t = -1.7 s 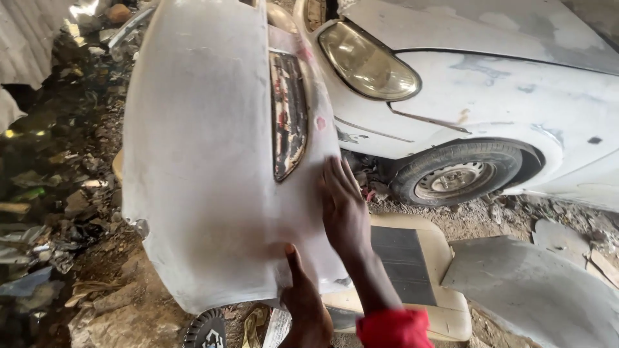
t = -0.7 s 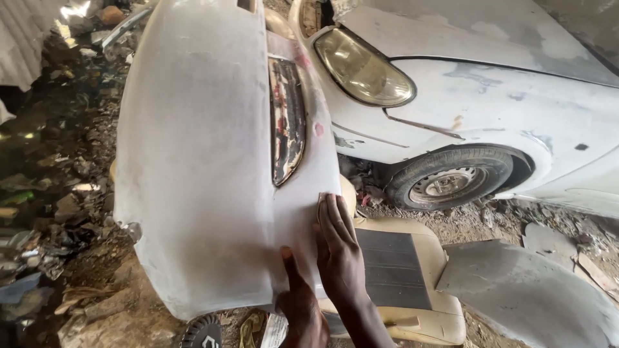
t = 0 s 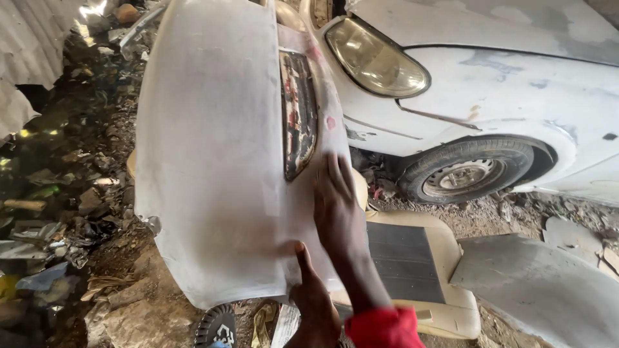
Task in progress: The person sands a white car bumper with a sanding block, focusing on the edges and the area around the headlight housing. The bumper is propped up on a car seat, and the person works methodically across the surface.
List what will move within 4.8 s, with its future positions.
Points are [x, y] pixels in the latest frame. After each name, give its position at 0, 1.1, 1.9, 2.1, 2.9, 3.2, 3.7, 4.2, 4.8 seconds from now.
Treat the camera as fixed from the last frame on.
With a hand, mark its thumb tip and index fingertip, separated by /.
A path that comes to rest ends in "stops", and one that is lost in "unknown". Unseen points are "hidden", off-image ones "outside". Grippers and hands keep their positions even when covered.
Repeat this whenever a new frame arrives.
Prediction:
right hand: [318, 185]/[321, 161] [320, 140]/[323, 122] [322, 175]/[319, 154] [323, 167]/[325, 148] [318, 157]/[321, 139] [309, 174]/[316, 151] [310, 189]/[316, 161] [305, 181]/[312, 158] [313, 146]/[321, 128]

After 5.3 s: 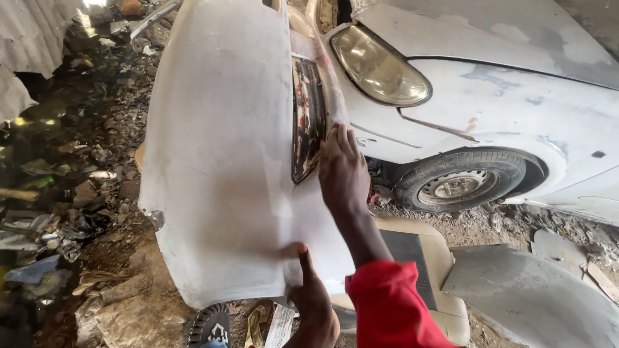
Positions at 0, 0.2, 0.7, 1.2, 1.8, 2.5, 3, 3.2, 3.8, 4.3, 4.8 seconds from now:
white car bumper: [244, 145] [242, 147] [243, 148] [242, 147] [235, 159] [233, 155] [243, 156] [244, 157] [259, 159] [264, 151] [309, 124]
small brown sanding block: [337, 135] hidden hidden hidden hidden hidden [344, 188] [350, 210] [364, 259] [364, 255] [414, 254]
left hand: [301, 248]/[306, 292] [299, 246]/[296, 297] [301, 248]/[295, 297] [301, 249]/[287, 303] [286, 260]/[289, 300] [287, 267]/[295, 298] [296, 268]/[303, 299] [297, 269]/[301, 298] [305, 265]/[317, 264] [253, 284]/[267, 257] [278, 238]/[288, 224]
right hand: [326, 148]/[331, 133] [320, 177]/[329, 152] [328, 178]/[330, 152] [334, 165]/[334, 145] [326, 223]/[324, 198] [334, 191]/[334, 169] [337, 211]/[339, 187] [343, 233]/[347, 207] [377, 263]/[365, 253] [380, 257]/[370, 264] [429, 267]/[411, 250]

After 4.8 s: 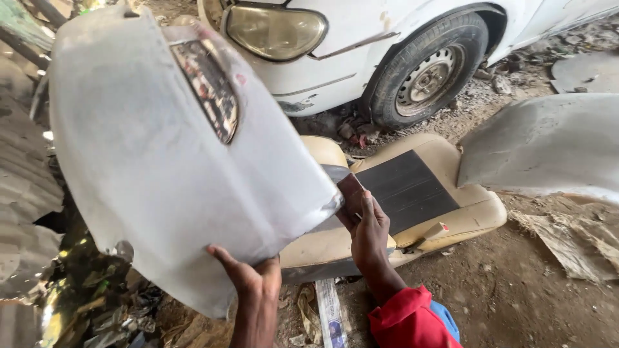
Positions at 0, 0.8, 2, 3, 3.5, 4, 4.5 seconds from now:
white car bumper: [174, 150] [180, 146] [190, 156] [187, 155] [189, 155] [192, 156] [183, 160]
small brown sanding block: [351, 191] [300, 218] [309, 223] [303, 230] [325, 208] [323, 219] [290, 238]
left hand: [206, 252]/[232, 231] [209, 240]/[250, 219] [213, 243]/[244, 226] [217, 245]/[245, 227] [218, 243]/[251, 219] [217, 243]/[245, 228] [211, 246]/[245, 232]
right hand: [367, 195]/[350, 189] [291, 240]/[295, 216] [321, 241]/[306, 218] [316, 248]/[302, 225] [320, 236]/[312, 213] [315, 244]/[312, 221] [306, 261]/[288, 237]

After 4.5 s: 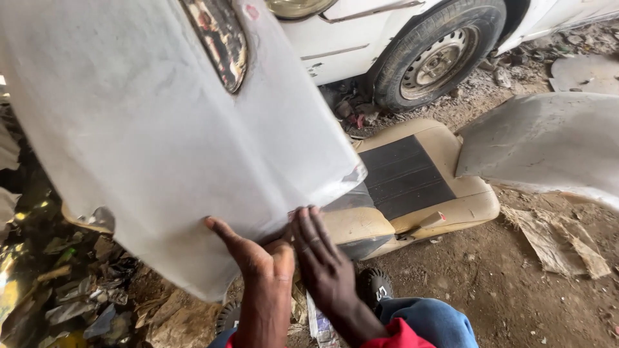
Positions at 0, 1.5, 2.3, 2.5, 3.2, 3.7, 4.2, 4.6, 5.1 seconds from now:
small brown sanding block: [299, 218] [312, 202] [327, 187] [302, 204] [333, 188] [303, 203] [313, 195] [304, 203] [302, 203]
left hand: [208, 224]/[243, 208] [205, 223]/[245, 199] [213, 229]/[244, 199] [212, 230]/[258, 205] [217, 231]/[250, 205] [212, 229]/[260, 206] [210, 230]/[242, 205] [211, 232]/[252, 204] [207, 234]/[252, 205]
right hand: [314, 245]/[298, 219] [323, 232]/[306, 202] [328, 219]/[316, 190] [308, 231]/[300, 201] [325, 218]/[322, 188] [302, 234]/[301, 201] [308, 227]/[305, 198] [292, 232]/[294, 203] [302, 236]/[299, 196]

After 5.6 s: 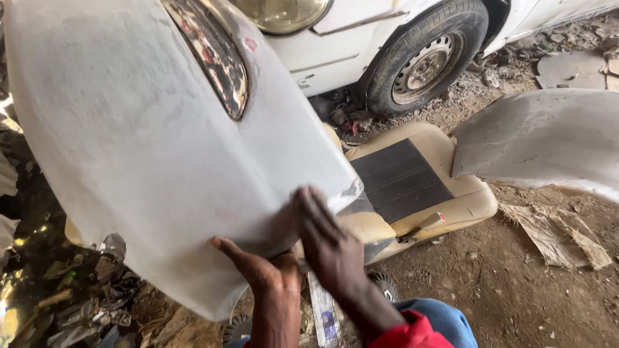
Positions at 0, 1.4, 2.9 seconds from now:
small brown sanding block: [306, 198] [314, 195] [318, 188]
left hand: [213, 245]/[258, 220] [208, 255]/[239, 225] [210, 252]/[238, 219]
right hand: [308, 230]/[297, 197] [316, 223]/[302, 193] [319, 217]/[307, 189]

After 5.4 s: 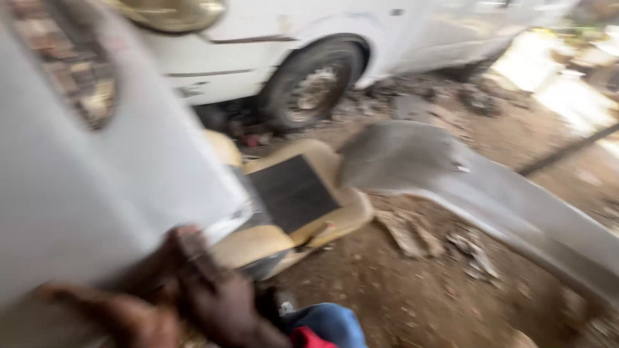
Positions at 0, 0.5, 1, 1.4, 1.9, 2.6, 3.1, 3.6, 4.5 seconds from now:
white car bumper: [82, 159] [4, 157] [16, 166] [8, 159] [21, 156] [23, 153] [27, 166] [29, 163] [19, 167]
small brown sanding block: hidden hidden [228, 190] [220, 229] [234, 225] [218, 237] [254, 206] [239, 220] [207, 249]
left hand: [147, 283]/[158, 241] [65, 300]/[122, 252] [74, 296]/[113, 260] [68, 291]/[113, 254] [76, 282]/[113, 251] [79, 277]/[121, 241] [77, 281]/[113, 250] [79, 282]/[120, 256] [80, 280]/[127, 246]
right hand: [189, 265]/[190, 228] [215, 241]/[197, 212] [228, 215]/[214, 189] [228, 259]/[209, 234] [224, 252]/[227, 228] [224, 261]/[212, 241] [244, 232]/[241, 209] [222, 257]/[219, 232] [209, 280]/[203, 250]

